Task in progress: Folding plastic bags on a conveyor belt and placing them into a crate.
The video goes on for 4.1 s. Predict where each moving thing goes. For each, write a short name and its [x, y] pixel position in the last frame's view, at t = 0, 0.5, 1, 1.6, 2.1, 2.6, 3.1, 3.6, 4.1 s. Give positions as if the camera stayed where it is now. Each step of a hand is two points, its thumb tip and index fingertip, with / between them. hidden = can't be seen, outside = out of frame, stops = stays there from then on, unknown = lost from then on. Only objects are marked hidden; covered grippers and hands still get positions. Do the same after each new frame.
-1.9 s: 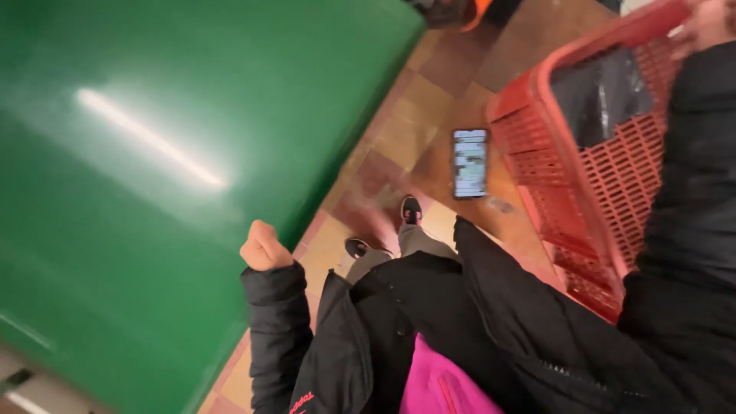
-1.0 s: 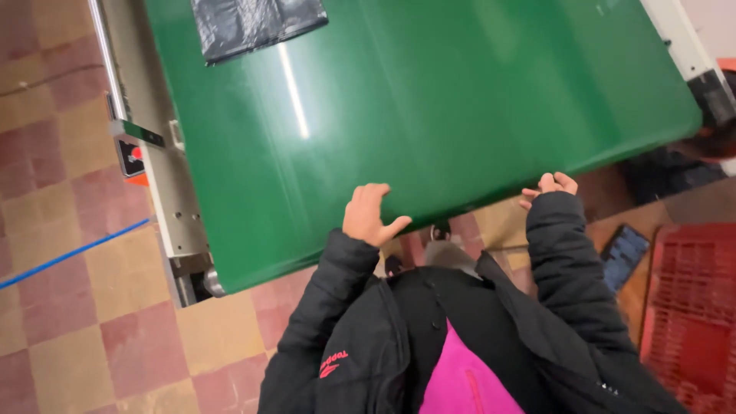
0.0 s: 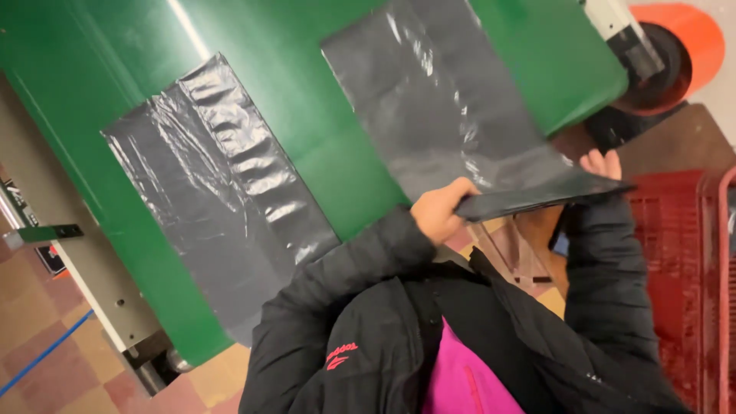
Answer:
dark gray plastic bag: [446, 115] [411, 92] [432, 89] [426, 122] [455, 110] [461, 111] [440, 127] [459, 159] [459, 159]
dark gray plastic bag: [219, 195] [219, 195] [219, 195] [219, 195] [219, 195] [219, 195] [219, 195] [252, 228] [275, 233]
left hand: [464, 210]/[470, 195] [340, 76]/[334, 70] [410, 91]/[401, 74] [328, 128]/[361, 127] [445, 122]/[438, 87] [415, 177]/[411, 173] [407, 130]/[395, 137] [365, 275]/[334, 247] [266, 315]/[265, 299]
right hand: [591, 156]/[573, 152] [460, 31]/[466, 5] [445, 49]/[446, 25] [492, 130]/[485, 121] [419, 126]/[423, 84] [450, 168]/[441, 136] [463, 139]/[451, 140] [414, 232]/[410, 200] [358, 290]/[324, 274]

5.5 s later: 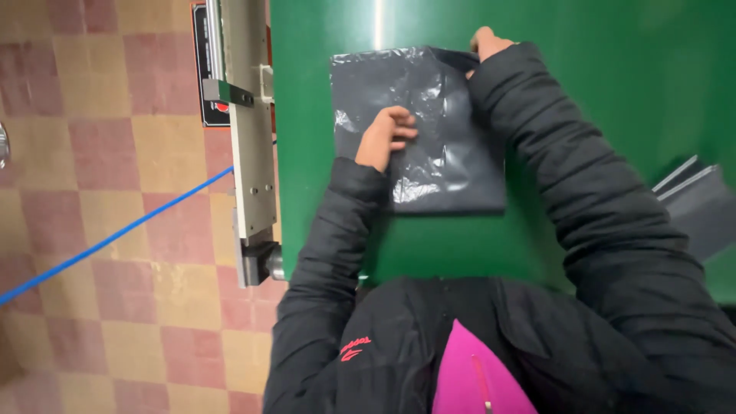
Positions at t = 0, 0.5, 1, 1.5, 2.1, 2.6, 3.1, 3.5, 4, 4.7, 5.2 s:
dark gray plastic bag: [697, 210] [697, 210] [697, 210] [697, 210] [632, 221] [643, 197] outside outside hidden hidden hidden
dark gray plastic bag: [423, 130] [443, 213] [460, 250] [457, 225] [720, 318] [729, 264] outside outside outside stops
dark gray plastic bag: hidden hidden hidden hidden hidden hidden hidden hidden hidden outside [718, 234]
left hand: [389, 119]/[402, 119] [342, 160]/[343, 135] [390, 244]/[386, 241] [415, 170]/[407, 149] [627, 217]/[614, 195] [652, 191]/[651, 164] outside [696, 333]/[716, 328] [627, 297]/[642, 288] [607, 296]/[633, 263] [617, 309]/[631, 301]
right hand: [468, 86]/[479, 65] [490, 205]/[483, 197] [409, 241]/[401, 220] [450, 226]/[447, 209] [672, 262]/[730, 266] [687, 230]/outside outside outside outside [671, 254]/[646, 240] [663, 290]/[655, 271]

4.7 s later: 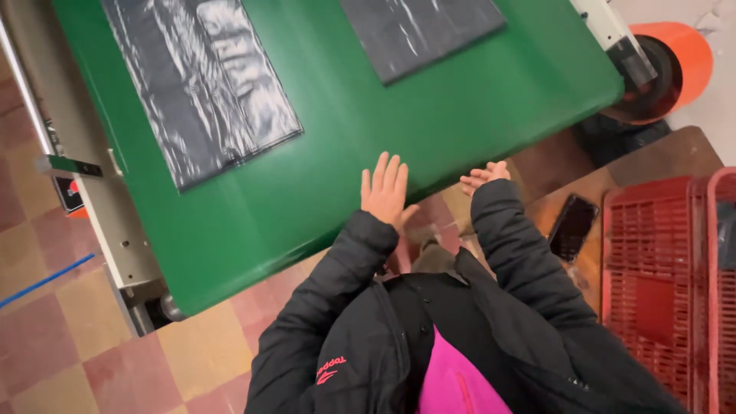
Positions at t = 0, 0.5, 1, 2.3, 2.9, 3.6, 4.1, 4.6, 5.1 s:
dark gray plastic bag: [420, 29] [420, 102] [385, 106] [390, 139] [434, 143] [403, 175] [397, 177] [331, 210] [331, 210]
dark gray plastic bag: [201, 75] [201, 75] [201, 75] [201, 75] [201, 75] [201, 75] [201, 75] [219, 238] [182, 229]
left hand: [415, 207]/[402, 164] [431, 214]/[435, 201] [314, 98]/[314, 81] [304, 152]/[325, 149] [420, 171]/[414, 133] [388, 186]/[389, 194] [374, 177]/[358, 173] [201, 323]/[208, 329] [151, 328]/[155, 319]
right hand: [502, 161]/[488, 162] [504, 192]/[496, 181] [447, 60]/[442, 31] [445, 166]/[440, 161] [398, 154]/[401, 117] [420, 211]/[406, 203] [427, 185]/[424, 178] [316, 277]/[294, 266] [285, 262]/[284, 260]

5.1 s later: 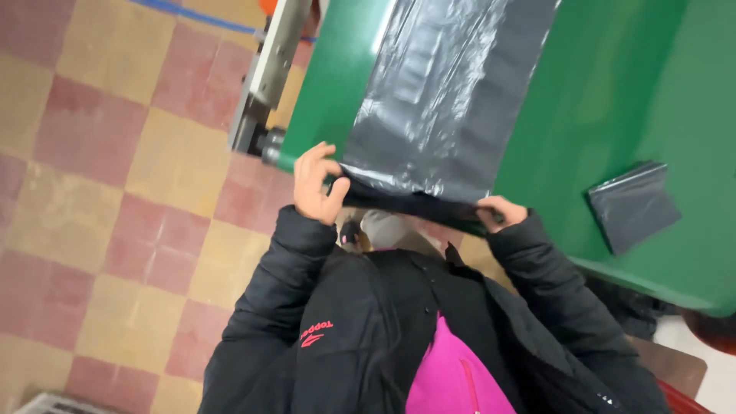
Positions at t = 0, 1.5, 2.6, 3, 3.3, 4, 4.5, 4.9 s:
dark gray plastic bag: [634, 207] [634, 207] [634, 207] [634, 207] [609, 208] [605, 248] outside outside
dark gray plastic bag: [446, 98] [398, 104] [421, 129] [460, 152] [542, 189] [516, 175] outside outside
left hand: [346, 168]/[340, 160] [332, 22]/[344, 19] [421, 93]/[413, 90] [497, 139]/[496, 130] [581, 177]/[573, 163] [579, 205]/[596, 195] [647, 361]/[686, 367] [561, 264]/[584, 256]
right hand: [479, 206]/[480, 202] [459, 113]/[456, 101] [437, 155]/[440, 143] [499, 178]/[525, 182] [596, 217]/[603, 226] [598, 239]/[670, 233] outside outside

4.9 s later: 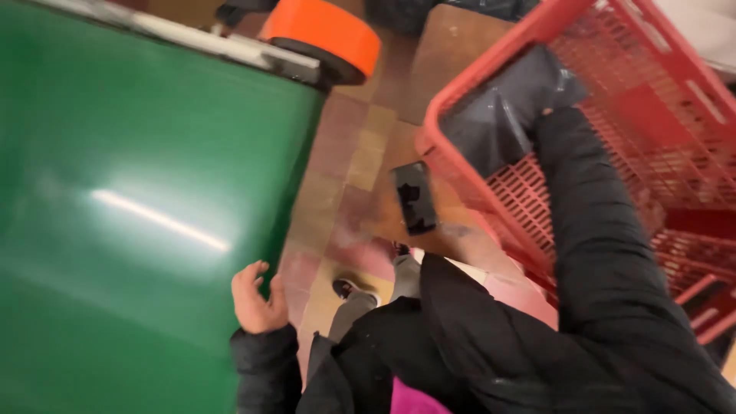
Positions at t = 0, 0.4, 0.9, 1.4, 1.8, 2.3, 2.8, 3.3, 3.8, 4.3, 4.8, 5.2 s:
dark gray plastic bag: hidden outside outside [177, 288] [179, 257] [210, 222] [207, 261] [221, 254] [248, 232] [280, 250] [285, 239] [297, 228]
dark gray plastic bag: hidden [177, 402] [177, 402] [177, 402] [177, 402] [177, 402] [177, 402] [177, 402] [177, 402] [177, 402] [177, 402] [225, 361]
left hand: [278, 277]/[260, 262] [288, 315]/[258, 310] [292, 326]/[257, 309] [304, 299]/[296, 283] [164, 291]/[171, 280] [147, 261]/[137, 262] [155, 298]/[192, 251] [203, 299]/[174, 301] [281, 266]/[230, 250] [292, 280]/[298, 277] [254, 278]/[247, 285] outside

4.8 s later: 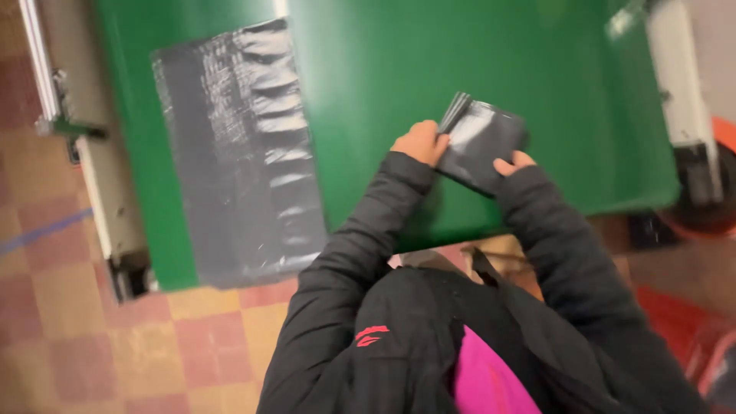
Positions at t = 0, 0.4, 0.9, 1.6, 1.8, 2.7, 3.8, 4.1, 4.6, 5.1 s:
dark gray plastic bag: [241, 155] [292, 153] [330, 155] [300, 130] [301, 144] [288, 147] [301, 162] [320, 184] [332, 172] [456, 154]
left hand: [449, 136]/[434, 134] [327, 275]/[293, 240] [258, 249]/[264, 238] [191, 124]/[189, 128] [188, 126]/[184, 130] [184, 142]/[167, 133] [220, 205]/[213, 197] [262, 231]/[270, 225] [290, 170]/[272, 160] [454, 151]/[439, 122]
right hand: [498, 158]/[496, 154] [366, 255]/[348, 236] [352, 246]/[332, 234] [280, 62]/[287, 41] [281, 74]/[290, 46] [269, 121]/[264, 117] [297, 198]/[290, 191] [279, 227]/[268, 214] [321, 196]/[324, 186] [489, 170]/[520, 161]

